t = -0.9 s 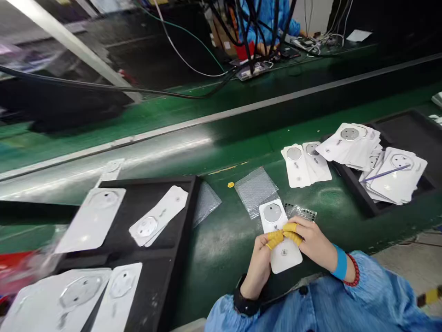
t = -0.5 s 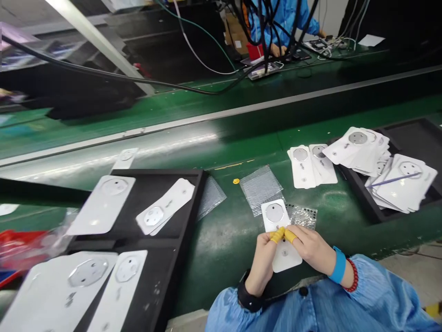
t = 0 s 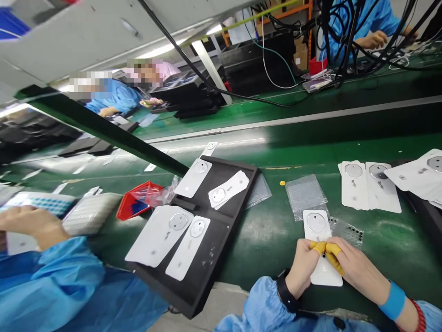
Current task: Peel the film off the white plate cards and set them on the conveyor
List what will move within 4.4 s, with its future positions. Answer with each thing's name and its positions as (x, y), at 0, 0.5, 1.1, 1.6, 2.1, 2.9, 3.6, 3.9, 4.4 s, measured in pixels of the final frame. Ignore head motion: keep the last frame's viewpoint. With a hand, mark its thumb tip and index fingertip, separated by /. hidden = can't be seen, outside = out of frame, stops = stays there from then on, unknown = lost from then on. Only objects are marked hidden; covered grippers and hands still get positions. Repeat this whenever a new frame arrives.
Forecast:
white plate card: (322, 247) (294, 250) (333, 260) (338, 260) (344, 256) (336, 269) (343, 261) stops
clear film sheet with black dots: (347, 232) (347, 232) (347, 232) (347, 232) (347, 232) (347, 232) (365, 260) (364, 257) (349, 232)
left hand: (329, 238)/(325, 254) (297, 258)/(282, 225) (336, 277)/(321, 237) (341, 287)/(329, 246) unknown
right hand: (333, 255)/(324, 251) (342, 249)/(334, 243) (345, 253)/(343, 251) (346, 249)/(342, 246) (345, 249)/(362, 230) (337, 254)/(337, 238) (365, 248)/(351, 226) (359, 244)/(343, 223) (337, 252)/(328, 249)

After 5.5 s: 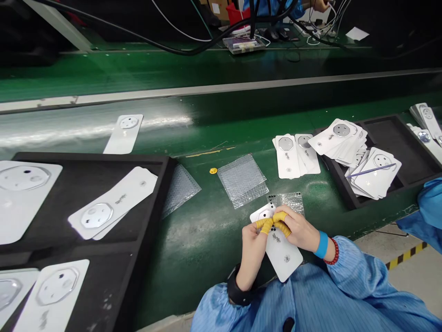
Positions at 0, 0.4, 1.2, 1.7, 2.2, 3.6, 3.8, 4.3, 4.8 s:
white plate card: (277, 243) (250, 237) (283, 254) (287, 261) (289, 264) (285, 259) stops
left hand: (273, 230)/(275, 231) (253, 228)/(237, 209) (285, 266)/(286, 256) (288, 257)/(282, 239) (286, 245)/(276, 211) (281, 236)/(272, 212) (279, 238)/(269, 213) (282, 245)/(273, 219) (280, 242)/(274, 221)
right hand: (281, 225)/(272, 226) (285, 212)/(282, 215) (280, 239)/(282, 237) (280, 242)/(289, 213) (284, 230)/(285, 214) (277, 222)/(277, 215) (277, 220)/(277, 214) (277, 228)/(276, 222) (277, 225)/(277, 222)

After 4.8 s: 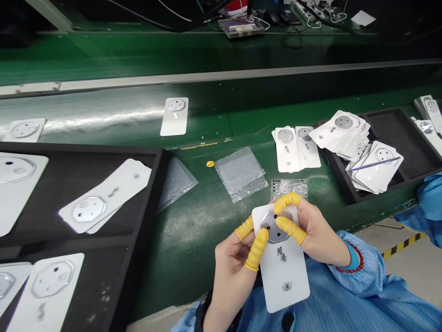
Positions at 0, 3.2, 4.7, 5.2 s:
white plate card: (281, 256) (377, 168) stops
white plate card: (175, 116) (263, 185) (288, 222) (286, 218)
left hand: (279, 237)/(273, 215) (269, 176)/(263, 188) (278, 205)/(274, 207) (280, 202)/(276, 207)
right hand: (275, 220)/(275, 217) (319, 209)/(311, 201) (300, 199)/(296, 198) (326, 180)/(316, 176)

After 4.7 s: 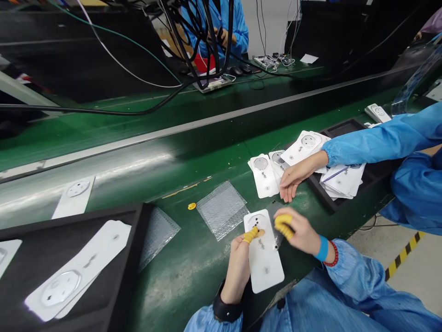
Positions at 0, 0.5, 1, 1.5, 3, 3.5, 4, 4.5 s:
white plate card: (263, 250) (260, 247) (259, 248) (259, 249) (248, 271) (254, 269) (254, 270) (246, 277)
left hand: (262, 232)/(260, 235) (262, 229)/(262, 235) (262, 228)/(262, 236) (264, 230)/(262, 237) (252, 262)/(224, 235) (260, 278)/(232, 243) (262, 276)/(236, 240) (249, 255)/(238, 246)
right hand: (281, 221)/(277, 221) (306, 195)/(296, 193) (316, 189)/(310, 184) (338, 190)/(335, 184) (256, 246)/(249, 248) (253, 253)/(258, 235) (250, 256)/(264, 229) (255, 249)/(250, 235)

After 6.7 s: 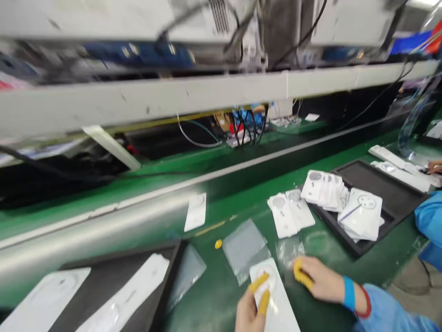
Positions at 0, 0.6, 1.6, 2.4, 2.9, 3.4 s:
white plate card: (274, 297) (295, 301) (299, 318) (370, 212) (360, 209) (360, 209)
white plate card: (196, 211) (196, 211) (196, 211) (196, 211) (215, 221) (230, 229)
clear film sheet with black dots: (291, 251) (291, 251) (291, 251) (291, 251) (291, 251) (298, 259)
left hand: (271, 280)/(268, 273) (297, 295)/(292, 279) (303, 292)/(300, 281) (226, 244)/(225, 238) unknown
right hand: (294, 274)/(295, 278) (290, 276)/(286, 277) (295, 271)/(289, 259) (379, 196)/(386, 191) (369, 251)/(366, 239) (313, 268)/(303, 257)

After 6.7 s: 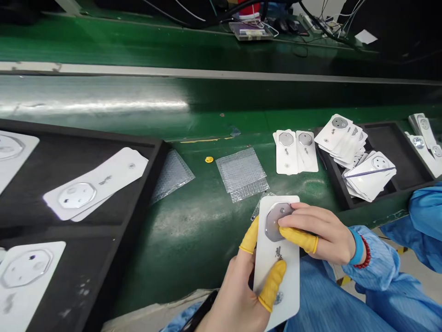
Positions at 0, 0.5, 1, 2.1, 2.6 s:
white plate card: (278, 258) (277, 258) (276, 252) (271, 235) (271, 235)
clear film sheet with black dots: hidden hidden hidden (297, 224) (293, 200)
left hand: (283, 261)/(269, 214) (283, 261)/(267, 212) (276, 242)/(268, 215) (276, 224)/(273, 220) (283, 229)/(278, 226)
right hand: (297, 239)/(280, 235) (297, 246)/(278, 241) (296, 216)/(297, 184) (298, 210)/(294, 202) (281, 223)/(274, 221)

